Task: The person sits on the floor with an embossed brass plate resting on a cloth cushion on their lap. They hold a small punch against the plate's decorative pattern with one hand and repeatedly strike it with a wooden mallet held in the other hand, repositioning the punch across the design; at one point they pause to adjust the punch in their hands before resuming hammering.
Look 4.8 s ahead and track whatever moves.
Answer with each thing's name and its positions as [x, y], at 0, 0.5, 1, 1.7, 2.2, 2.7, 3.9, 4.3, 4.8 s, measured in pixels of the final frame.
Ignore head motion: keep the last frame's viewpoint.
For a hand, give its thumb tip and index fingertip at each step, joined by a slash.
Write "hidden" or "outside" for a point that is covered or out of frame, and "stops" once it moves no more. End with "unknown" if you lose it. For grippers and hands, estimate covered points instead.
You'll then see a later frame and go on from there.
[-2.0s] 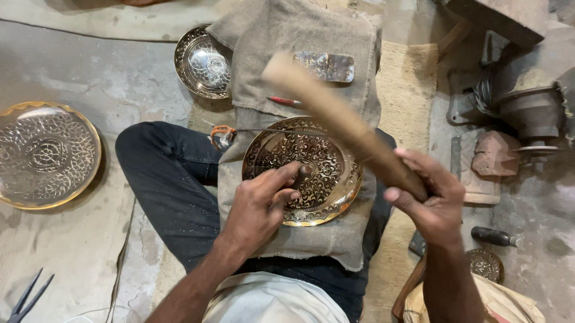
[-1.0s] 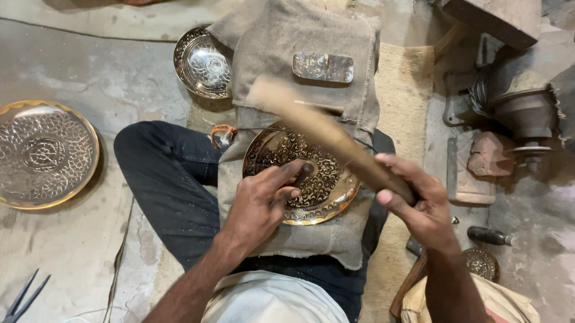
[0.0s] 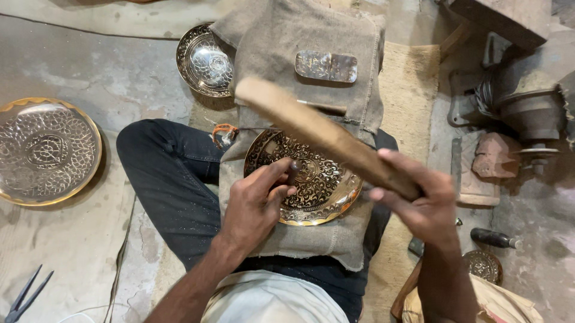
long wooden mallet stick: [330, 139] [311, 139] [337, 102] [331, 122] [325, 135] [349, 139] [392, 118] [340, 140] [334, 155]
small metal punch: [293, 170] [293, 167] [296, 169] [300, 170] [301, 171] [301, 170] [310, 169] [311, 169] [303, 170]
left hand: [287, 186]/[290, 159] [287, 186]/[292, 160] [287, 187]/[292, 161] [287, 188]/[297, 162] [286, 187]/[299, 161] [295, 189]/[302, 166] [297, 187]/[309, 161] [297, 186]/[311, 162] [287, 183]/[299, 161]
right hand: [371, 194]/[384, 152] [370, 186]/[375, 146] [374, 188]/[379, 145] [373, 198]/[372, 164] [372, 201]/[375, 159] [376, 207]/[396, 165] [377, 197]/[397, 156] [370, 206]/[384, 167] [369, 210]/[379, 172]

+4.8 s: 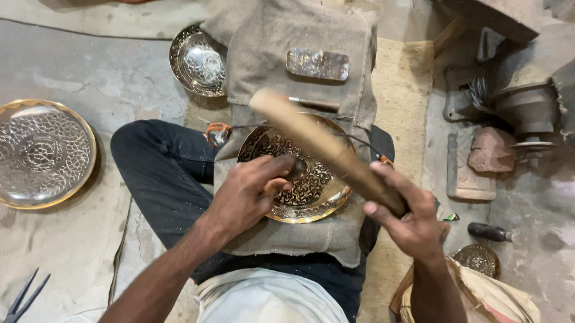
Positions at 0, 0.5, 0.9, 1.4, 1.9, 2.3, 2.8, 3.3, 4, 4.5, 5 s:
long wooden mallet stick: [330, 153] [324, 139] [318, 157] [325, 154] [332, 147] [321, 162] [324, 159] [351, 133] [321, 153] [332, 135] [326, 153]
left hand: [282, 181]/[294, 159] [277, 182]/[294, 153] [279, 181]/[291, 166] [281, 180]/[299, 161] [285, 181]/[299, 154] [286, 182]/[301, 164] [284, 182]/[301, 163] [271, 183]/[290, 154] [284, 183]/[291, 163] [271, 185]/[293, 160] [285, 188]/[293, 163]
right hand: [365, 207]/[374, 168] [369, 194]/[376, 154] [370, 201]/[375, 168] [366, 205]/[372, 168] [367, 204]/[375, 164] [368, 207]/[372, 178] [369, 212]/[372, 179] [381, 199]/[399, 160] [361, 206]/[366, 165] [367, 206]/[371, 169] [363, 213]/[366, 174]

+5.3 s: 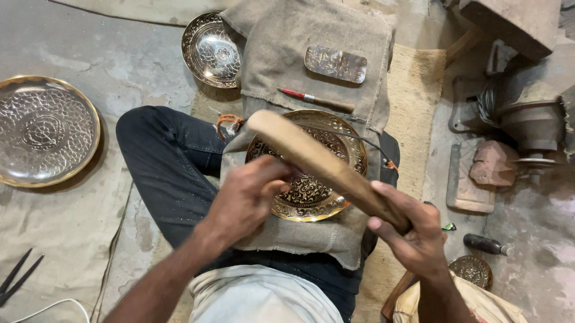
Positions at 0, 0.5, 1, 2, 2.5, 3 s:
long wooden mallet stick: [329, 170] [307, 146] [286, 113] [311, 85] [301, 124] [300, 134]
small metal punch: [293, 175] [275, 163] stops
left hand: [290, 182]/[298, 175] [272, 172]/[275, 152] [267, 177]/[272, 147] [269, 175]/[272, 147] stops
right hand: [369, 223]/[377, 186] [358, 191]/[360, 151] [351, 166]/[345, 126] [363, 165]/[364, 122] [352, 175]/[349, 137] [352, 185]/[348, 147]

